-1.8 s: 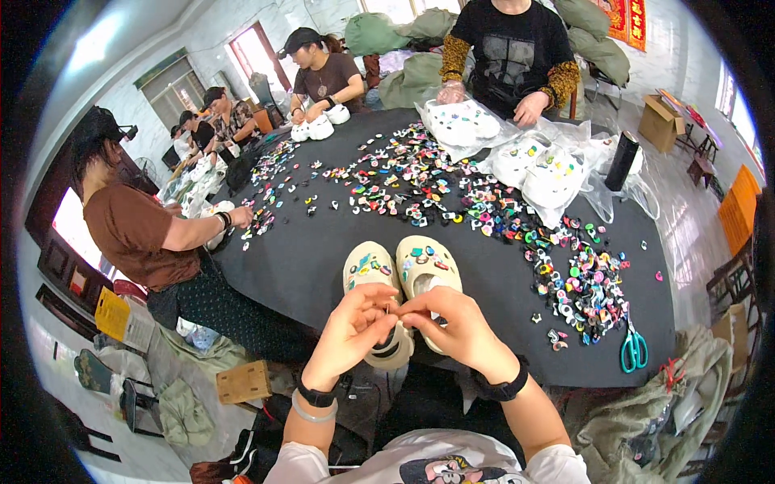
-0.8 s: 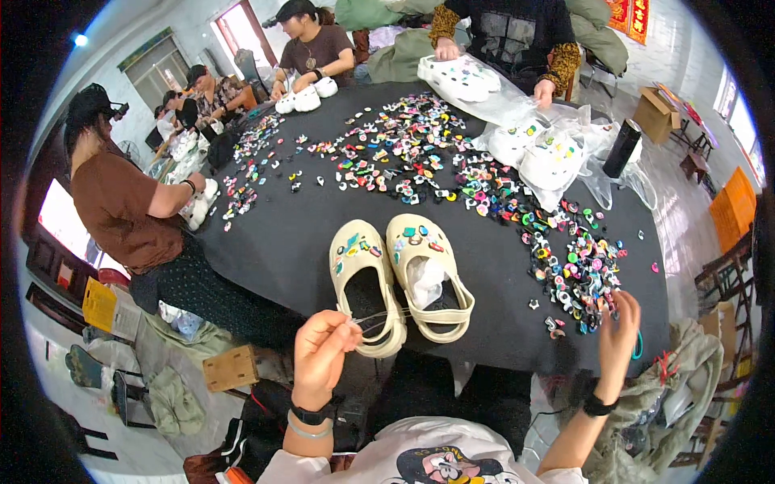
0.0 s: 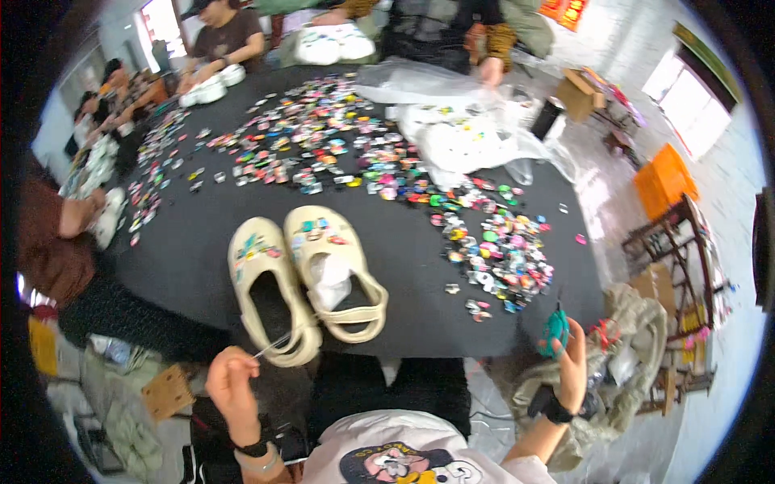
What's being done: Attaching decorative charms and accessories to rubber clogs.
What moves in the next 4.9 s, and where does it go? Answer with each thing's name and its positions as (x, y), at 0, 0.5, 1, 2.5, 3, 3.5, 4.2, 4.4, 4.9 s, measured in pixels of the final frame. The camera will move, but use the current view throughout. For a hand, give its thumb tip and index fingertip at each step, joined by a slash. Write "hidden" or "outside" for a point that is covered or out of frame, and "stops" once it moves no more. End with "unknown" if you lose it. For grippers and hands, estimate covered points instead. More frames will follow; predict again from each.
beige clog with blue and yellow charms: (270, 288) (270, 288) (270, 288) (270, 288) (270, 288) (270, 288) (265, 277) (282, 247) (305, 238)
beige clog with paper stuffing: (334, 271) (334, 271) (334, 271) (334, 271) (334, 271) (334, 271) (331, 279) (335, 295) (331, 303)
teal-handled scissors: (557, 324) (349, 403) (327, 393) (479, 323) (559, 304) (552, 297) (559, 304) stops
left hand: (234, 356)/(249, 364) (243, 359)/(258, 367) (247, 366)/(257, 370) outside/(311, 474) (247, 366)/(242, 349) (331, 316)/(321, 279) (308, 309)/(295, 289) (284, 306)/(297, 290) (289, 294)/(287, 253)
right hand: (553, 344)/(569, 319) (395, 415)/(342, 390) (339, 399)/(318, 391) (500, 288)/(475, 273) (559, 311)/(576, 287) (548, 316)/(564, 293) (364, 352)/(369, 314) (327, 400)/(328, 346) (326, 396)/(309, 364)

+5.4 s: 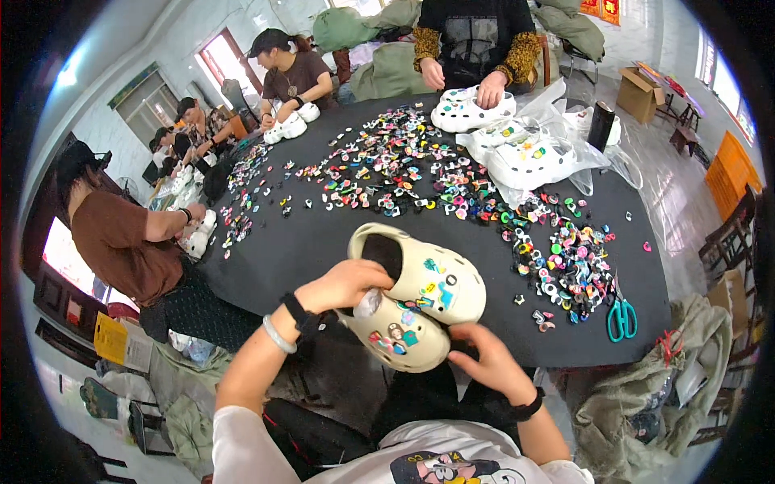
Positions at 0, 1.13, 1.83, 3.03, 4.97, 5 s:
beige clog with blue and yellow charms: (420, 271) (452, 262) stops
beige clog with paper stuffing: (395, 329) (376, 310) (403, 321) stops
brown-haired cartoon figure charm: hidden (378, 318) (378, 318) (412, 336) hidden hidden
left hand: (375, 292)/(387, 283) (386, 288)/(381, 287) (411, 309)/(406, 306) (411, 309)/(404, 314) (427, 305)/(411, 306) (426, 305)/(411, 305)
right hand: (453, 357)/(457, 327) (417, 371)/(418, 341) (456, 329)/(461, 304) (412, 356)/(441, 348) (422, 322)/(433, 332) (432, 316)/(440, 331)

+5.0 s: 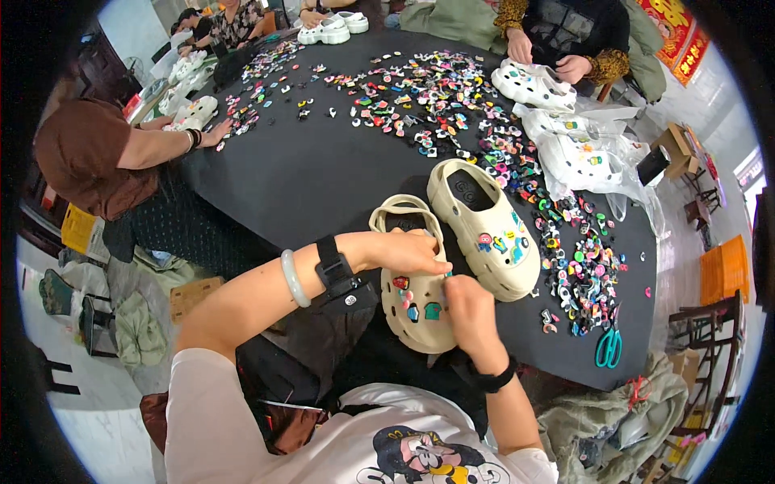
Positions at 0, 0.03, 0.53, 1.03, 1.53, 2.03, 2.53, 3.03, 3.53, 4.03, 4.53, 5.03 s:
left hand: (453, 270)/(426, 262) (451, 270)/(425, 261) (418, 269)/(417, 262) (419, 272)/(407, 262) (413, 269)/(394, 260) (411, 263)/(389, 259) (409, 271)/(390, 265) (418, 254)/(395, 260) (424, 250)/(401, 244) (420, 242)/(405, 242) (421, 282)/(412, 276) (428, 264)/(413, 266)
right hand: (442, 287)/(449, 301) (455, 284)/(455, 302) (534, 321)/(536, 324) (497, 349)/(506, 335) (477, 383)/(474, 378) (439, 359)/(442, 355) (436, 349)/(438, 348) (446, 340)/(448, 328) (516, 348)/(520, 345) (546, 305)/(558, 291) (457, 347)/(467, 321) (413, 324)/(433, 293)

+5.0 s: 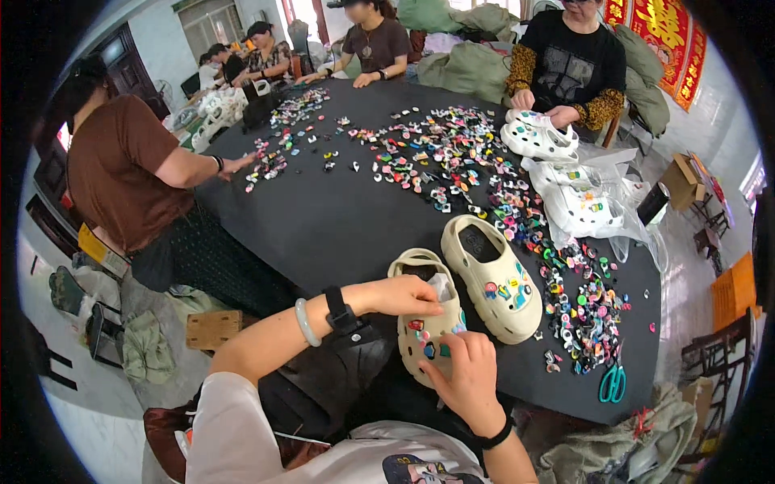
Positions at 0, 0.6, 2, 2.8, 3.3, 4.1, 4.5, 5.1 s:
left hand: (442, 313)/(428, 315) (452, 316)/(431, 320) (446, 341)/(417, 335) (459, 324)/(426, 328) (460, 321)/(436, 326) (433, 328)/(429, 323) (421, 345)/(432, 326) (410, 348)/(421, 324)
right hand: (426, 366)/(444, 338) (416, 337)/(443, 323) (548, 338)/(555, 339) (420, 365)/(439, 357) (422, 341)/(440, 347) (420, 345)/(434, 342) (421, 347)/(434, 344) (435, 364)/(441, 347)

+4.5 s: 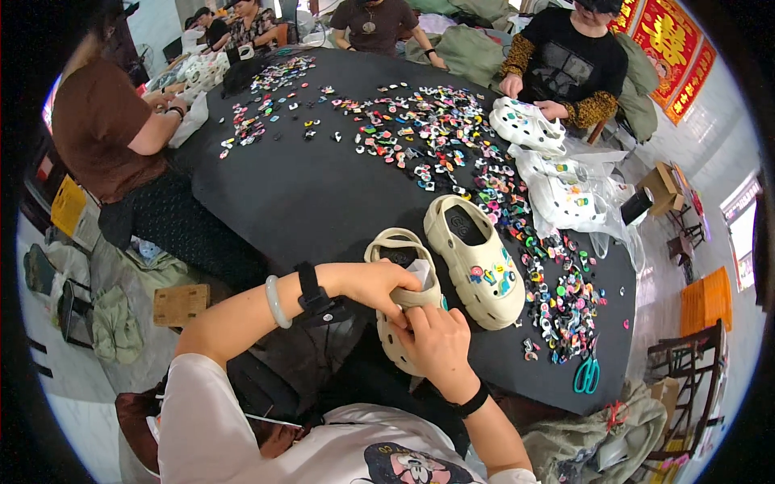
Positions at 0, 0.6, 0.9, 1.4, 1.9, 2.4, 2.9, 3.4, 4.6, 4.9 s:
beige clog with paper stuffing: (408, 300) (410, 302) (408, 297) (406, 298) (408, 296) (407, 297) (409, 300) (407, 301) (398, 258) (395, 269)
left hand: (399, 324)/(410, 304) (388, 326)/(398, 302) (382, 329)/(393, 300) (384, 332)/(398, 300) (386, 320)/(400, 303) (390, 321)/(395, 305) (393, 326)/(399, 313) (390, 324)/(401, 303) (401, 315)/(411, 299) (403, 309)/(412, 290)
right hand: (399, 326)/(413, 324) (414, 345)/(421, 327) (407, 343)/(403, 325) (405, 341)/(402, 329) (404, 345)/(400, 325) (411, 351)/(412, 337) (415, 352)/(419, 343) (418, 351)/(422, 341) (448, 409)/(539, 249) (321, 463)/(375, 109)

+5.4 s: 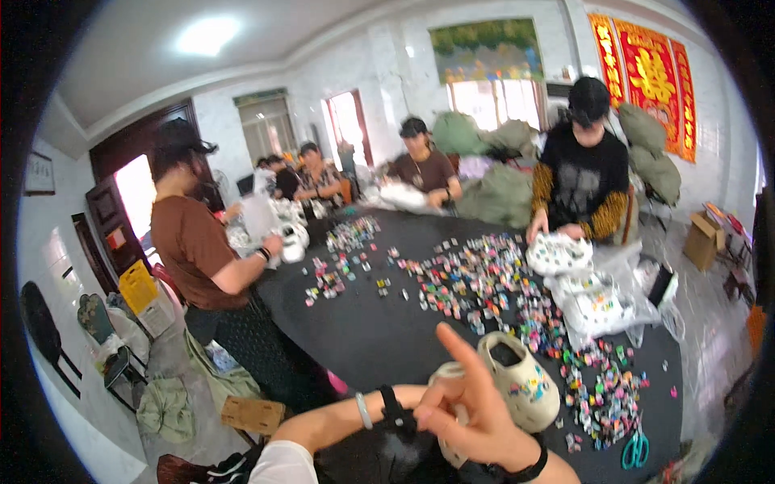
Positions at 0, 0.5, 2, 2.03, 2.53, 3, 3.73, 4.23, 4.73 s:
beige clog with paper stuffing: (449, 405) (467, 418) (461, 420) (462, 419) stops
left hand: (458, 425)/(468, 415) (449, 424)/(463, 415) (456, 450)/(458, 449) (460, 452)/(462, 449) (468, 437)/(478, 434) (467, 439)/(473, 439) (464, 437)/(468, 434) (472, 434)/(479, 432) (472, 433)/(481, 431)
right hand: (423, 418)/(443, 334) (508, 437)/(532, 402) (454, 472)/(469, 454) (454, 472)/(469, 454) (452, 447)/(468, 444) (458, 451)/(460, 448) (456, 445)/(466, 448) (466, 438)/(475, 443) (465, 438)/(473, 440)

